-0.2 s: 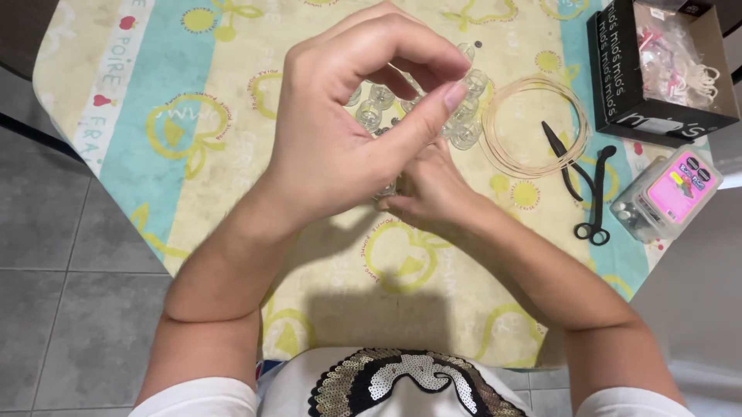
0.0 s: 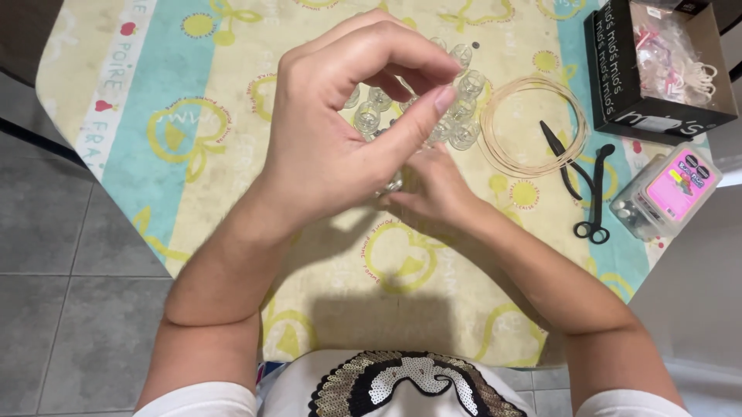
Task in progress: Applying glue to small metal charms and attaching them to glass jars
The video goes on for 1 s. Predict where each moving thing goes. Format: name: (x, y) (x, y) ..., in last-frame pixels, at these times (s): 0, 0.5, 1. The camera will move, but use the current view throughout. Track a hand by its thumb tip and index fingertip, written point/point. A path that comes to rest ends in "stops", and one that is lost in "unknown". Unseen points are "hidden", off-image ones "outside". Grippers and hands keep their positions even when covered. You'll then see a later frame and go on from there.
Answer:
wide clear glass jar: (393, 181) (482, 197) (474, 221)
left hand: (447, 86)/(454, 78) (459, 236)/(462, 222) (460, 246)/(473, 233)
right hand: (382, 200)/(386, 168) (464, 227)/(492, 171) (462, 237)/(483, 198)

